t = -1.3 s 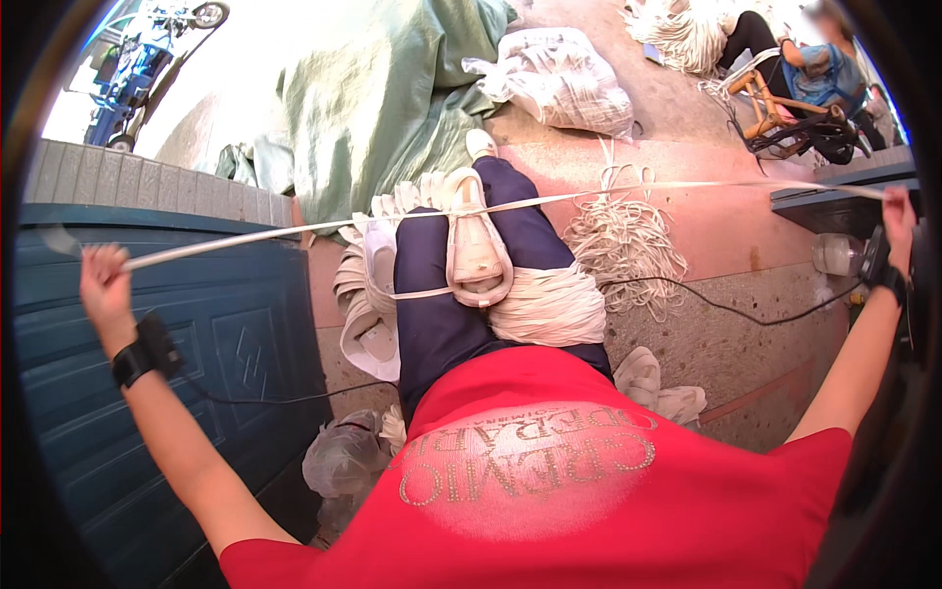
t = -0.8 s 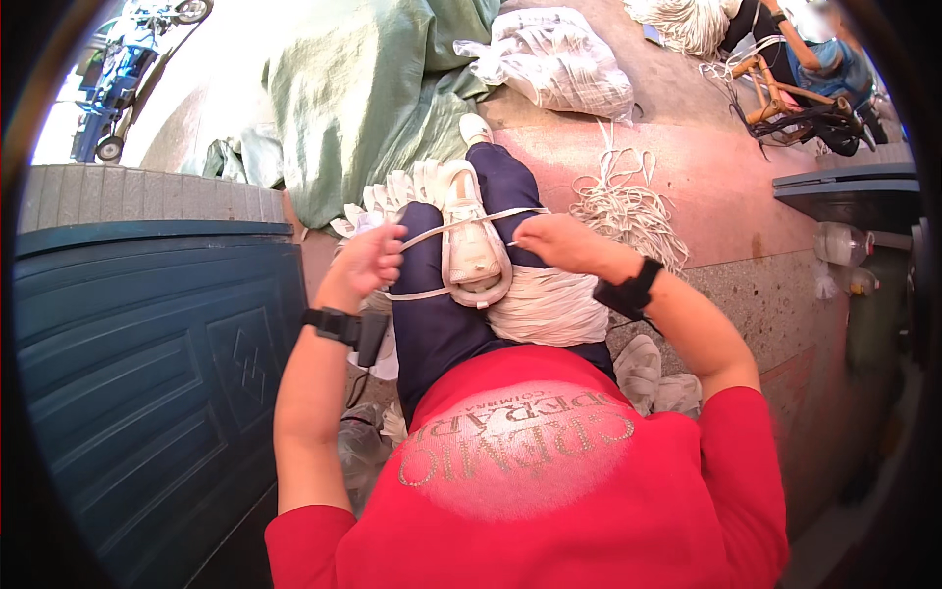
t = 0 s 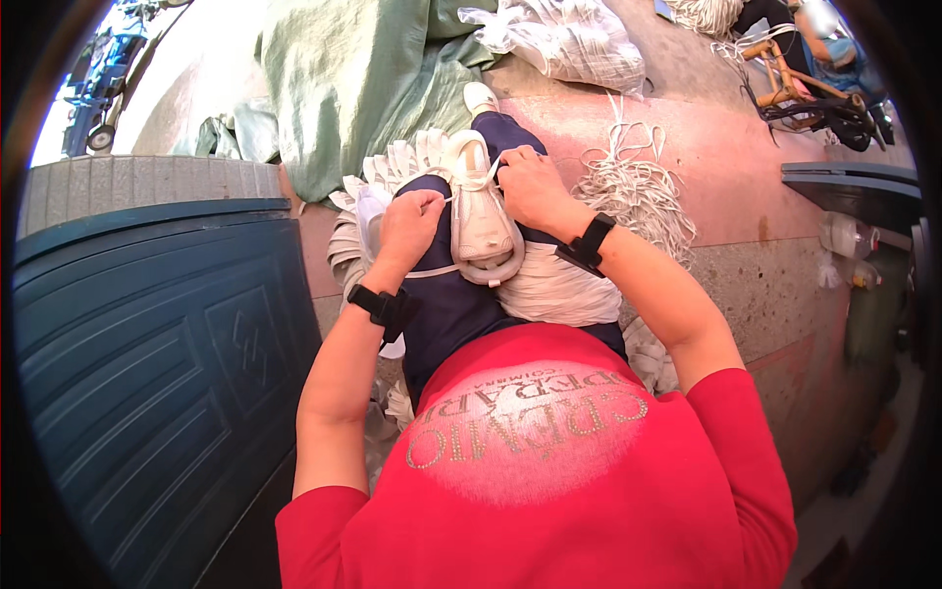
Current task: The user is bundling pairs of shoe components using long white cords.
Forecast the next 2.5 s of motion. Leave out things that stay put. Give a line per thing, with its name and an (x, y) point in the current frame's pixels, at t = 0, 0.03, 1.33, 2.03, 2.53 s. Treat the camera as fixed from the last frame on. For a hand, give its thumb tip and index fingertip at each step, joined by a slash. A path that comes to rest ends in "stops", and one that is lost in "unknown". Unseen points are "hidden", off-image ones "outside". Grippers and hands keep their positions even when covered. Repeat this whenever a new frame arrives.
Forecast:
long white cord: (474, 184) (474, 183) (473, 180) (473, 161) (485, 156)
left hand: (440, 200)/(439, 198) (440, 199)/(439, 198) (456, 201)/(451, 195) (472, 151)/(463, 149) (482, 142)/(476, 140)

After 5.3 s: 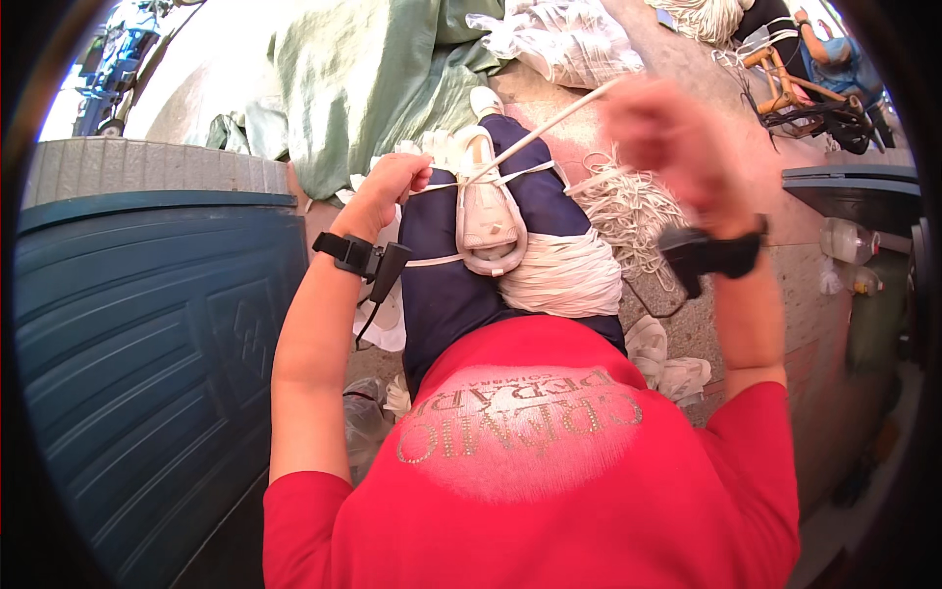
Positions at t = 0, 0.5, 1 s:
long white cord: (486, 172) (571, 160) (505, 178)
left hand: (428, 158)/(426, 175) (507, 173)/(502, 162) (90, 205)/(92, 218)

